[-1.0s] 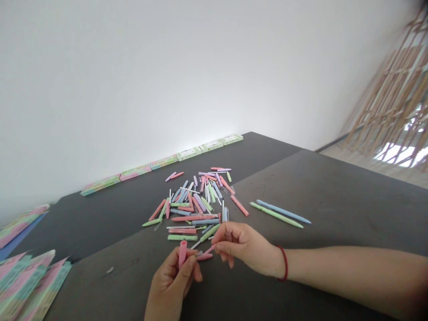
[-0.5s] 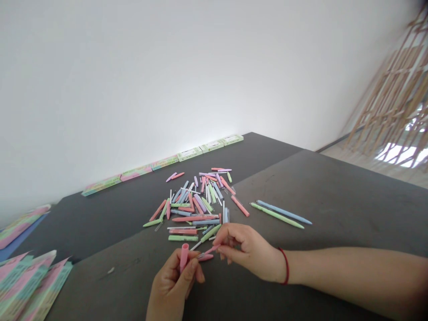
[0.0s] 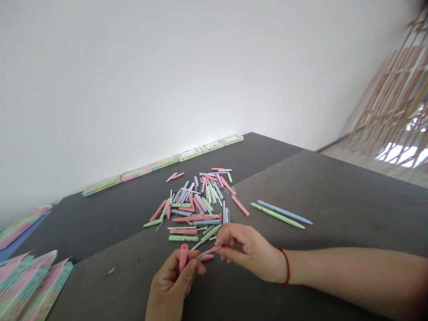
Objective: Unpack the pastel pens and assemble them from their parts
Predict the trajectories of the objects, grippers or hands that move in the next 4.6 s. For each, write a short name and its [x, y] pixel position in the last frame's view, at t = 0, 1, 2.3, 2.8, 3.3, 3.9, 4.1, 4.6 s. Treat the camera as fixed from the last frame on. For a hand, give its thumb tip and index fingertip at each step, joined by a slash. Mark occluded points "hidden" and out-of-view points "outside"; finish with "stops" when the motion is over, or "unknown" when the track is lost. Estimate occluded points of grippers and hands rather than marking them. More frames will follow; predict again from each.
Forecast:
pink pen rear barrel: [183, 258] [184, 257] [193, 264] stops
small pink pen plunger: [213, 250] [213, 251] [211, 260] [212, 262] stops
left hand: [197, 259]/[196, 256] [199, 256]/[203, 261] [206, 263]/[207, 270] [208, 262]/[210, 269] [209, 262]/[210, 282] [207, 263]/[209, 285] [207, 265]/[208, 288] [209, 264]/[208, 284]
right hand: [219, 253]/[219, 251] [220, 253]/[218, 252] [213, 260]/[217, 261] [217, 267]/[220, 264] [218, 267]/[220, 265] [217, 267]/[221, 266] [216, 267]/[222, 265] [213, 268]/[213, 266]

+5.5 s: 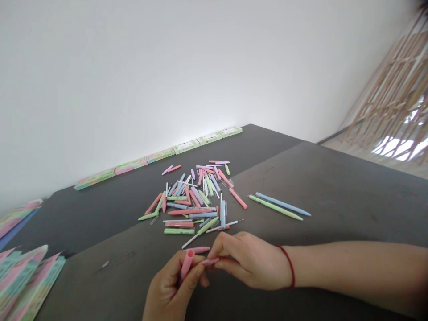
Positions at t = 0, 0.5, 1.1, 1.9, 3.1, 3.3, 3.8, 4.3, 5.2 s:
pink pen rear barrel: [187, 264] [187, 264] [192, 268] [191, 258] [195, 255] [170, 243] [174, 257] [177, 256] [194, 265]
small pink pen plunger: [211, 261] [212, 260] [214, 260] [209, 255] hidden hidden hidden [216, 273] [216, 273]
white ink refill: [222, 226] [222, 226] [222, 226] [222, 226] [222, 226] [222, 226] [222, 226] [220, 226] [204, 270]
left hand: [203, 263]/[208, 274] [204, 263]/[207, 276] [207, 265]/[206, 282] [202, 260]/[200, 255] [199, 259]/[203, 253] [175, 244]/[184, 245] [180, 255]/[182, 263] [187, 254]/[187, 262] [210, 261]/[209, 277]
right hand: [215, 266]/[210, 260] [215, 265]/[212, 261] [215, 266]/[213, 261] [212, 253]/[212, 252] [215, 249]/[201, 238] [207, 254]/[203, 243] [239, 225]/[238, 220] [243, 217]/[241, 218] [213, 216]/[212, 218]

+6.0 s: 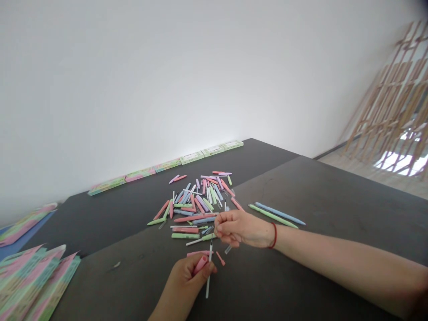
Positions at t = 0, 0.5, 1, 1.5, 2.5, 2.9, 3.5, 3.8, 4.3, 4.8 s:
pink pen rear barrel: [201, 265] [200, 266] [201, 265] [200, 265] [194, 258] [191, 255] [190, 259] [191, 262] hidden hidden
white ink refill: [209, 271] [209, 272] [209, 272] [208, 273] [207, 240] [203, 246] [205, 251] [203, 257] [204, 253] [200, 247]
left hand: [214, 263]/[216, 273] [215, 264]/[216, 278] [216, 264]/[216, 280] [215, 264]/[214, 279] [202, 255]/[203, 262] [197, 254]/[197, 254] [199, 256]/[197, 250] [200, 261]/[198, 251] [198, 259]/[200, 264] [187, 249]/[189, 257]
right hand: [217, 231]/[218, 230] [214, 235]/[215, 232] [211, 246]/[213, 244] [208, 251]/[212, 249] [216, 226]/[219, 226] [212, 238]/[214, 236] [211, 249]/[213, 246] [212, 260]/[210, 257] [209, 255]/[211, 253] [211, 259]/[210, 243]

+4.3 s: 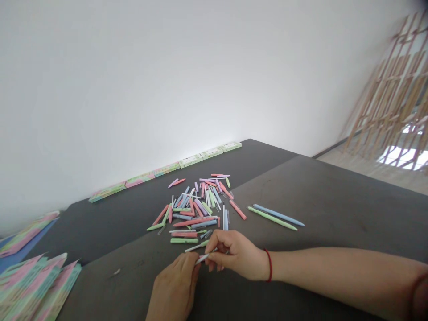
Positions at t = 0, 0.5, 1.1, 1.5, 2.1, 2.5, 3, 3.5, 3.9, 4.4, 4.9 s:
pink tapered pen front section: [197, 261] [197, 262] [222, 238] [233, 239] [233, 239] [224, 257] [219, 268] [224, 262] [220, 273] [221, 265] [219, 270]
white ink refill: [203, 258] [198, 252] [194, 246] [205, 255] [206, 255] [209, 265] hidden hidden hidden hidden hidden
left hand: [197, 265]/[199, 269] [186, 254]/[189, 262] [188, 256]/[191, 261] [195, 263]/[198, 272] [196, 263]/[198, 273] [203, 268]/[206, 277] [206, 272]/[210, 265] [209, 271]/[211, 274] [212, 274]/[214, 278] [208, 272]/[208, 281] [211, 272]/[210, 280]
right hand: [206, 260]/[209, 258] [210, 263]/[209, 248] [229, 237]/[230, 236] [239, 239]/[239, 238] [239, 239]/[238, 239] [231, 257]/[230, 256] [221, 268]/[224, 265] [223, 272]/[222, 263] [219, 269]/[232, 279] [225, 268]/[224, 265] [221, 265]/[229, 278]

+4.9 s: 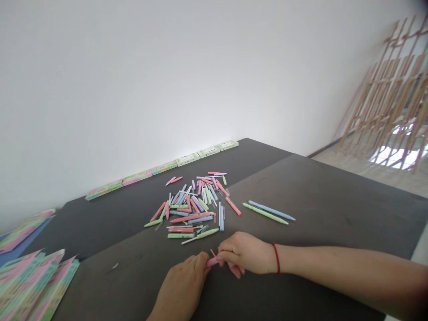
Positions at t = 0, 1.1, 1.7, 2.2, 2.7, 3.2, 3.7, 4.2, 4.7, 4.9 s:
pink pen rear barrel: hidden hidden hidden hidden [205, 264] [206, 265] [190, 260] [184, 260] [181, 257] [182, 257]
pink tapered pen front section: [213, 261] [215, 260] [217, 257] [216, 257] [216, 259] [216, 260] [213, 248] stops
left hand: [207, 265]/[205, 273] [206, 265]/[205, 273] [206, 265]/[204, 271] [205, 264]/[205, 271] [206, 265]/[204, 269] [206, 266]/[207, 260] [197, 258]/[199, 257] [195, 258]/[191, 255] [193, 254]/[188, 251] [192, 256]/[188, 251]
right hand: [216, 258]/[224, 270] [215, 265]/[221, 259] [217, 265]/[218, 256] [216, 269]/[217, 256] [216, 265]/[221, 260] [215, 268]/[223, 263] [221, 248]/[222, 245] [223, 253]/[227, 258] [225, 252]/[222, 248] [226, 253]/[225, 257]

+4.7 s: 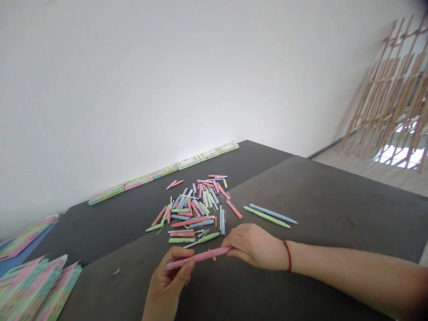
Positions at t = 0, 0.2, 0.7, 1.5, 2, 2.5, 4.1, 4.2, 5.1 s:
pink pen rear barrel: [183, 262] [183, 262] [183, 262] [178, 255] [161, 271] [160, 278] [184, 269] [182, 266] [175, 264]
pink tapered pen front section: [215, 252] [214, 256] [216, 258] [213, 252] [198, 276] [196, 285] [219, 275] [218, 272] [208, 268]
left hand: [194, 259]/[189, 256] [194, 261]/[189, 256] [194, 258]/[191, 259] [185, 252]/[183, 258] [143, 256]/[153, 281] [148, 258]/[150, 285] unknown
right hand: [227, 257]/[223, 253] [227, 258]/[227, 262] [225, 276]/[217, 258] [222, 263]/[222, 257] [220, 294]/[213, 273] [221, 292]/[212, 274] [204, 270]/[211, 295] [203, 271]/[211, 289] [204, 287]/[212, 277]

